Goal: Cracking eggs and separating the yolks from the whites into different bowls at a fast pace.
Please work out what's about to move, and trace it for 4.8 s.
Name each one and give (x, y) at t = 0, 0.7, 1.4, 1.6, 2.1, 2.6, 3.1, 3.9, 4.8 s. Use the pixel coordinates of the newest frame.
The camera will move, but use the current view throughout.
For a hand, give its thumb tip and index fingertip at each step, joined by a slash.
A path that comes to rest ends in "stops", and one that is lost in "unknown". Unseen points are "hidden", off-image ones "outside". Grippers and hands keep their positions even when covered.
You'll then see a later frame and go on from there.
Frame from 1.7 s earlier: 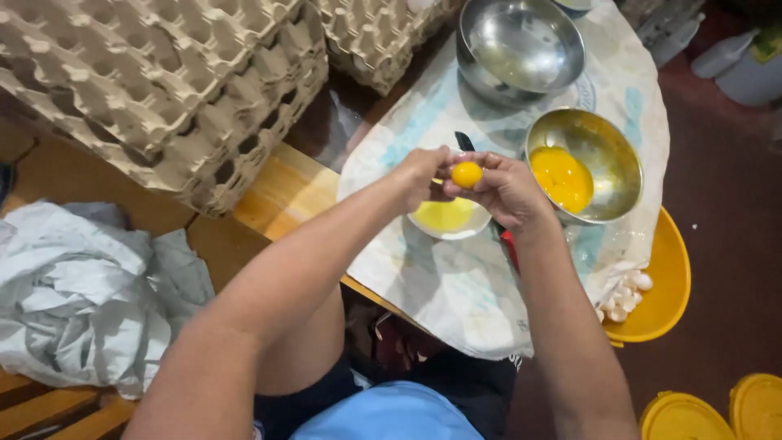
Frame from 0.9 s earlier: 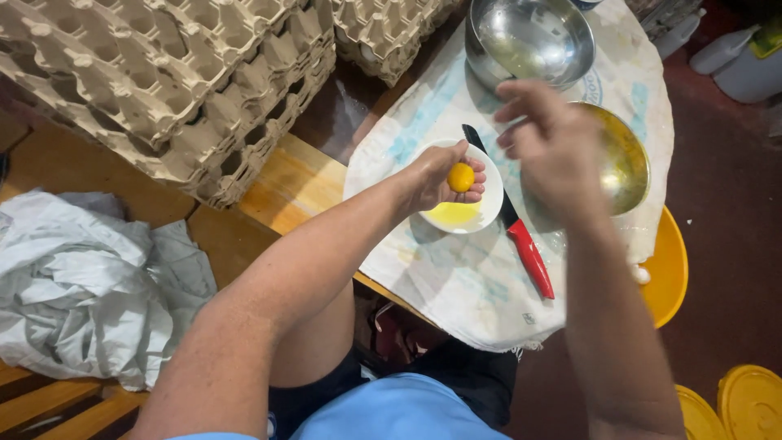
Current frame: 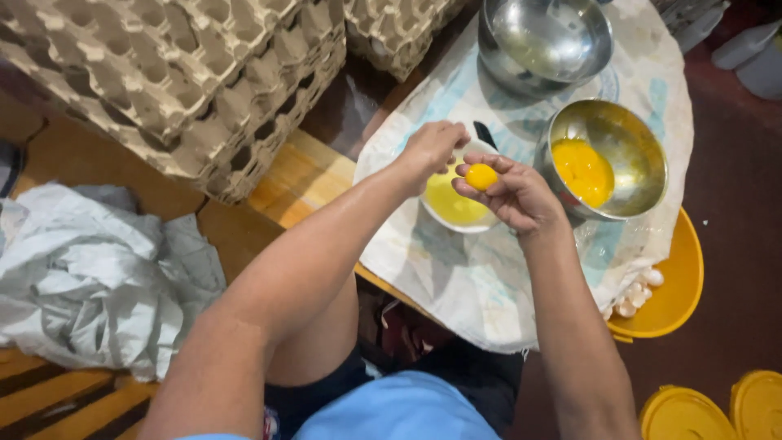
whole egg yolk: (481, 176) (468, 168) (481, 164) (464, 163) (475, 174) (531, 158) hidden hidden hidden
left hand: (464, 133)/(465, 143) (468, 128)/(490, 157) (465, 127)/(477, 148) (467, 129)/(478, 151) (497, 144)/(496, 156) (465, 132)/(464, 135) (478, 163)/(475, 165) (465, 165)/(466, 166) (460, 166)/(460, 164)
right hand: (490, 193)/(472, 156) (530, 153)/(504, 115) (491, 176)/(475, 144) (495, 167)/(476, 136) (473, 190)/(466, 157) (537, 180)/(535, 137) (599, 180)/(592, 151) (494, 186)/(480, 155) (523, 70)/(551, 46)

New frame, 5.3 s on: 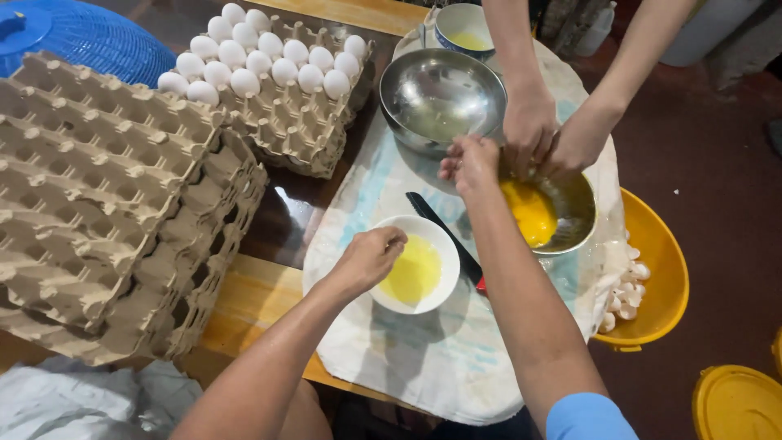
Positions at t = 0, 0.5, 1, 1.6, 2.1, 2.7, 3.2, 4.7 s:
small white bowl: (413, 264) (413, 264) (413, 264) (411, 264) (418, 214) (436, 87) (452, 69) (400, 259)
large steel bowl of egg whites: (442, 100) (441, 100) (416, 113) (413, 121) stops
white egg: (310, 78) (310, 78) (310, 78) (310, 78) (310, 78) hidden hidden (411, 206)
left hand: (398, 244)/(402, 239) (395, 244)/(399, 244) (396, 238)/(401, 237) (387, 240)/(385, 243) (332, 123)/(332, 137) (333, 81)/(341, 81) (332, 87)/(345, 76) (411, 202)/(408, 203)
right hand: (457, 137)/(465, 135) (432, 139)/(431, 151) (431, 157)/(423, 166) (433, 249)/(436, 239) (449, 206)/(450, 202) (480, 94)/(473, 91) (497, 59)/(497, 49) (473, 285)/(484, 270)

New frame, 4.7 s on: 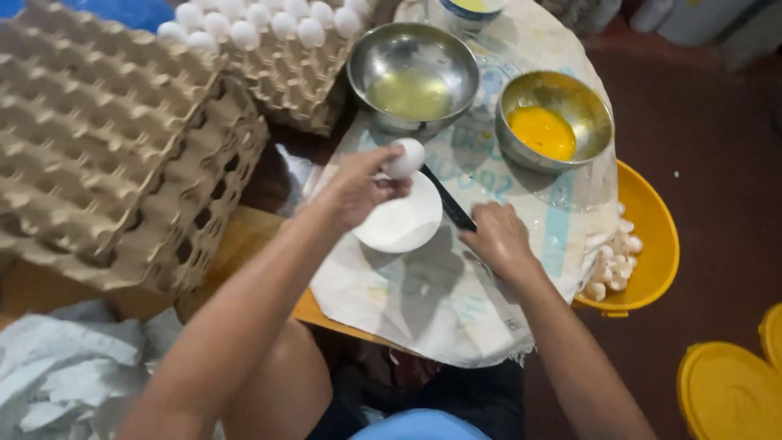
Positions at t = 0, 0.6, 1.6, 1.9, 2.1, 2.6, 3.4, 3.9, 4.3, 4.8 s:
red-handled knife: (466, 224) (482, 210) (476, 212) (476, 219) (480, 225) stops
white egg: (404, 158) (397, 188) (405, 191) (401, 191) (417, 197) (405, 204) (396, 196) stops
left hand: (404, 151)/(401, 155) (395, 178)/(400, 179) (412, 181)/(411, 188) (394, 185)/(396, 185) (405, 187)/(412, 196) (417, 195)/(415, 196) (401, 183)/(406, 198) (397, 187)/(401, 205) (393, 182)/(401, 201) (391, 177)/(404, 177)
right hand: (463, 239)/(474, 226) (495, 236)/(490, 226) (484, 227)/(484, 221) (488, 236)/(491, 235) (425, 201)/(432, 171) (399, 197)/(407, 194) (392, 193)/(398, 188) (397, 197)/(398, 190) (390, 201)/(398, 191) (403, 180)/(409, 177)

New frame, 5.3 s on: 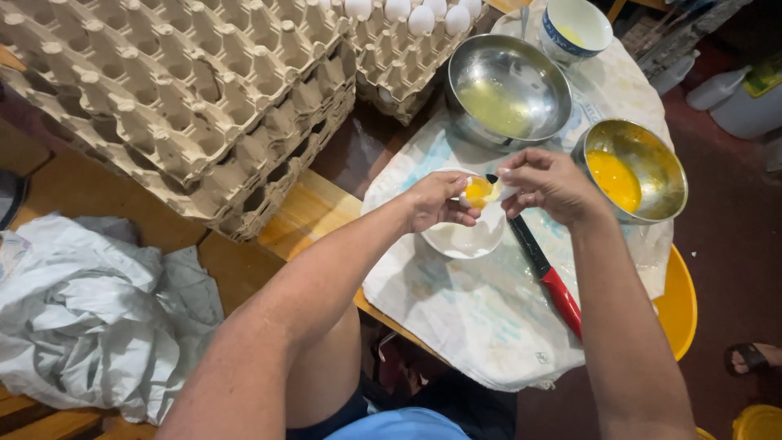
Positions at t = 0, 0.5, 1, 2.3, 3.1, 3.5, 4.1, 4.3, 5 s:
steel bowl of yolks: (631, 171) (631, 171) (631, 171) (631, 171) (631, 171) (631, 171) (631, 171) (626, 172) (606, 204)
white egg: (477, 192) (468, 193) (471, 185) (479, 167) (487, 163) (482, 166) (484, 167) (475, 173) (493, 181)
empty white eggshell half: (503, 189) (513, 191) (639, 147) (694, 155) stops
left hand: (465, 179)/(480, 180) (459, 174)/(472, 175) (463, 172)/(476, 180) (469, 152)/(490, 158) (474, 147)/(497, 150) (471, 149)/(492, 154) (473, 154)/(493, 165) (461, 166)/(478, 166) (482, 163)/(503, 172)
right hand: (498, 178)/(502, 172) (488, 200)/(501, 180) (632, 158)/(627, 155) (534, 233)/(537, 213) (505, 222)/(508, 197) (510, 226)/(515, 199) (645, 211)/(667, 224) (632, 212)/(640, 220) (628, 257)/(634, 260)

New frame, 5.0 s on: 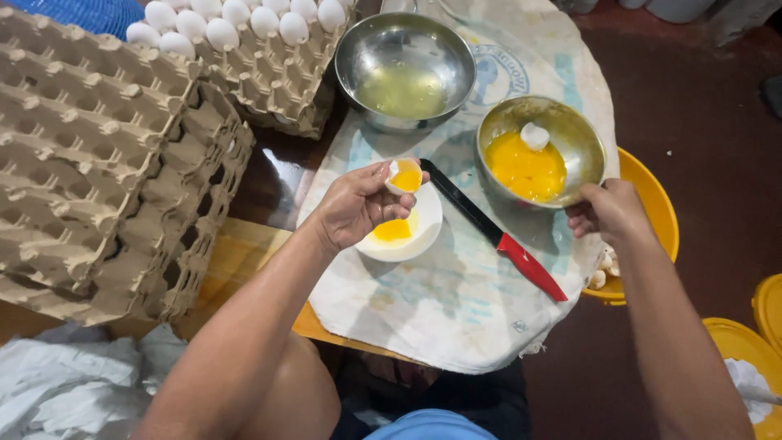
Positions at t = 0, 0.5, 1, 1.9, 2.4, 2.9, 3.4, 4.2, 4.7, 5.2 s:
steel bowl of yolks: (540, 153) (527, 165) stops
white egg: (404, 176) (394, 171) (397, 174) (386, 179) stops
empty white eggshell half: (534, 136) (512, 140) (508, 148) (565, 160) (695, 173) hidden hidden hidden hidden hidden
left hand: (385, 163)/(413, 163) (378, 161)/(405, 160) (380, 166)/(407, 165) (371, 168)/(395, 165) (373, 172)/(398, 168) (368, 175)/(395, 171) (370, 170)/(396, 169) (366, 167)/(394, 165) (370, 170)/(398, 167) (368, 177)/(392, 172)
right hand: (575, 199)/(584, 200) (524, 141)/(536, 153) (544, 128)/(543, 133) (559, 157)/(565, 151) (713, 170)/(718, 166) (687, 176)/(680, 159) (564, 122)/(565, 89) (564, 162)/(551, 140) (546, 141)/(551, 114) (515, 180)/(523, 177)

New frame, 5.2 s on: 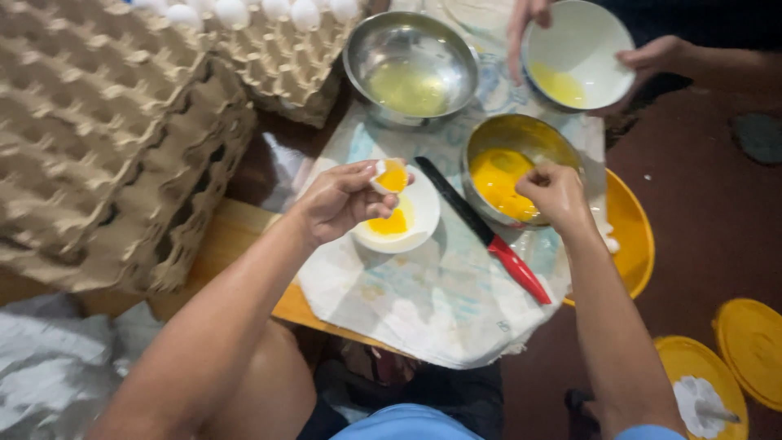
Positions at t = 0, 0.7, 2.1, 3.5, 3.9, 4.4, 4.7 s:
white egg: (390, 176) (396, 198) (399, 195) (511, 154) (512, 154) hidden hidden
left hand: (375, 167)/(397, 165) (385, 192)/(404, 187) (386, 186)/(403, 183) (510, 142)/(515, 142) (519, 147)/(519, 140) (514, 173)/(520, 154) (505, 168)/(514, 147)

